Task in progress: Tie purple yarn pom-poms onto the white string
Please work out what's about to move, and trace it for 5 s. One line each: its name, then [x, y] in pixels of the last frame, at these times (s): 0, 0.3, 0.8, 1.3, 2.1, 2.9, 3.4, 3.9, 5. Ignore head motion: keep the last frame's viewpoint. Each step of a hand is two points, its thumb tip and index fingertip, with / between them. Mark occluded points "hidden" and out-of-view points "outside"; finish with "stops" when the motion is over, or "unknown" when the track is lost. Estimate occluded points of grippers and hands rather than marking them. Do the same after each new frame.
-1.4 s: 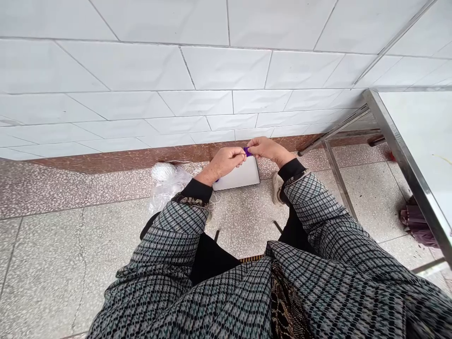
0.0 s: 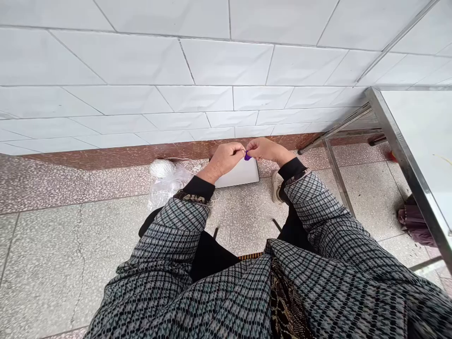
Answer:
small purple yarn bundle: [247, 156] [243, 135] [240, 137] [242, 141] [248, 137] [247, 139] [245, 153] [245, 157] [246, 140]
purple yarn ball: [217, 179] [217, 179] [217, 179] [217, 179] [217, 179] [217, 179] [217, 179] [217, 179] [225, 175]
left hand: [242, 152]/[241, 158] [241, 141]/[240, 148] [237, 142]/[237, 141] [239, 145]/[239, 145] [245, 156]/[245, 161] [243, 159]/[244, 163] [239, 154]/[239, 159] [238, 154]/[237, 160] [242, 153]/[244, 158]
right hand: [249, 157]/[248, 155] [240, 134]/[247, 136] [238, 139]/[243, 139] [239, 140]/[244, 139] [246, 136]/[251, 137] [246, 139]/[245, 136] [244, 157]/[244, 155] [243, 158]/[244, 157] [246, 139]/[248, 139]

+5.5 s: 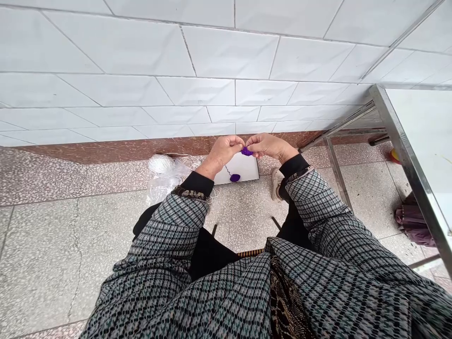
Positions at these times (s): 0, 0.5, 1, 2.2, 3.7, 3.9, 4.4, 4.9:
small purple yarn bundle: [246, 152] [243, 148] [241, 133] [244, 149] [247, 139] [245, 160] [244, 139] [251, 156]
left hand: [243, 146]/[243, 147] [237, 147]/[242, 146] [241, 137]/[241, 133] [246, 155]/[244, 158] [241, 155]/[239, 160] [240, 154]/[237, 160] [243, 160]/[242, 165] [241, 148]/[240, 155]
right hand: [244, 152]/[247, 150] [245, 150]/[245, 148] [238, 130]/[245, 133] [241, 152]/[242, 148] [245, 140]/[246, 136] [245, 159]/[243, 158] [242, 140]/[247, 138] [252, 159]/[251, 158]

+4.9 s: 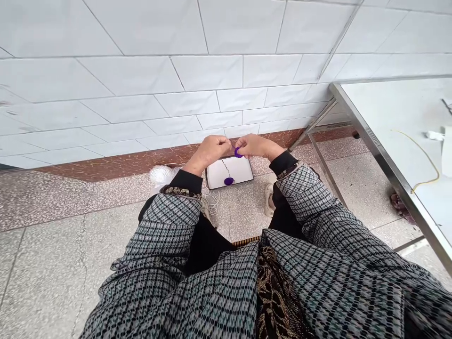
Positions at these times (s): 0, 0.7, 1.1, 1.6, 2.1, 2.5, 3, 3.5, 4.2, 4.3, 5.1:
small purple yarn bundle: [238, 153] [237, 140] [238, 157] [239, 141] [243, 158] [242, 140] [242, 157] [244, 142] [243, 139] [244, 145] [242, 141]
left hand: [229, 146]/[228, 152] [238, 153]/[233, 160] [233, 153]/[230, 159] [239, 155]/[240, 160] [236, 154]/[236, 159] [237, 159]/[237, 164] [235, 153]/[236, 158] [240, 159]/[241, 163] stops
right hand: [240, 155]/[237, 153] [234, 138]/[237, 135] [239, 159]/[235, 157] [238, 139]/[240, 137] [244, 160]/[241, 156] [239, 141]/[242, 138] [243, 161]/[243, 158] [239, 141]/[243, 138] [238, 139]/[245, 137] [238, 146]/[241, 142] [238, 141]/[241, 139]

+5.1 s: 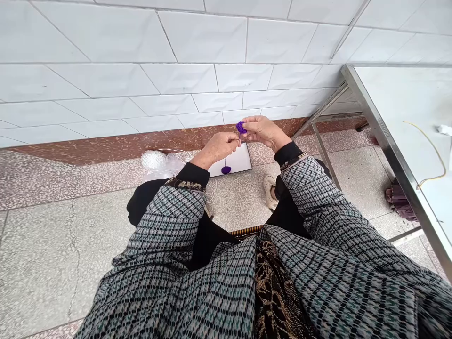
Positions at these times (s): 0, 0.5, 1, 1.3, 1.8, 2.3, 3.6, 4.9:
small purple yarn bundle: [242, 127] [242, 137] [242, 146] [242, 134] [240, 142] [242, 130] [243, 126] [241, 148]
purple yarn ball: [226, 169] [226, 169] [224, 170] [223, 171] [214, 172] stops
right hand: [237, 127]/[241, 125] [239, 138]/[241, 134] [238, 149]/[240, 143] [238, 135]/[241, 129] [235, 143]/[237, 137] [240, 133]/[242, 127] [240, 126]/[243, 125] [239, 152]/[241, 149]

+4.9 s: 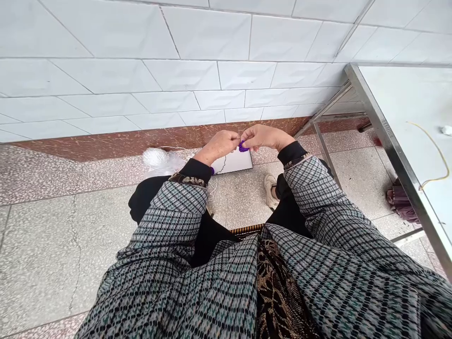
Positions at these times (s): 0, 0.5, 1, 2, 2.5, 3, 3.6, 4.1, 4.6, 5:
small purple yarn bundle: [243, 147] [243, 124] [243, 142] [243, 134] [243, 143] [239, 121] [245, 122] [234, 119] [240, 131] [246, 122]
left hand: [238, 143]/[238, 148] [242, 143]/[243, 148] [236, 139]/[237, 143] [239, 142]/[240, 148] [237, 141]/[237, 146] [237, 137]/[237, 143] [239, 122]/[236, 128] [231, 118]/[230, 125] [242, 139]/[239, 143] [238, 133]/[238, 138]
right hand: [241, 151]/[242, 147] [237, 121]/[245, 123] [242, 147]/[243, 142] [242, 137]/[245, 133] [240, 148]/[243, 142] [235, 120]/[238, 117] [241, 125]/[242, 118] [233, 122]/[234, 118] [239, 132]/[238, 127] [244, 125]/[244, 119]

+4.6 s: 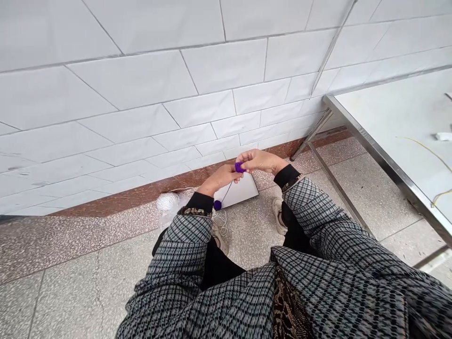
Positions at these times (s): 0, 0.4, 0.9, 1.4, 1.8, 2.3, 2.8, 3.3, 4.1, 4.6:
small purple yarn bundle: [239, 168] [243, 158] [242, 176] [242, 151] [242, 171] [240, 158] [242, 158] [241, 170] [242, 171] [238, 159]
left hand: [243, 174]/[240, 177] [238, 169]/[238, 174] [236, 172]/[235, 176] [240, 172]/[239, 177] [235, 169]/[235, 173] [239, 168]/[238, 173] [238, 168]/[237, 173] [239, 169]/[237, 175] [237, 168]/[236, 174] [237, 165]/[237, 171]
right hand: [238, 169]/[237, 166] [243, 159]/[242, 155] [242, 178]/[241, 172] [239, 151]/[241, 147] [242, 174]/[239, 170] [239, 159]/[239, 155] [241, 159]/[240, 155] [242, 173]/[240, 169] [242, 172]/[240, 169] [236, 158]/[239, 157]

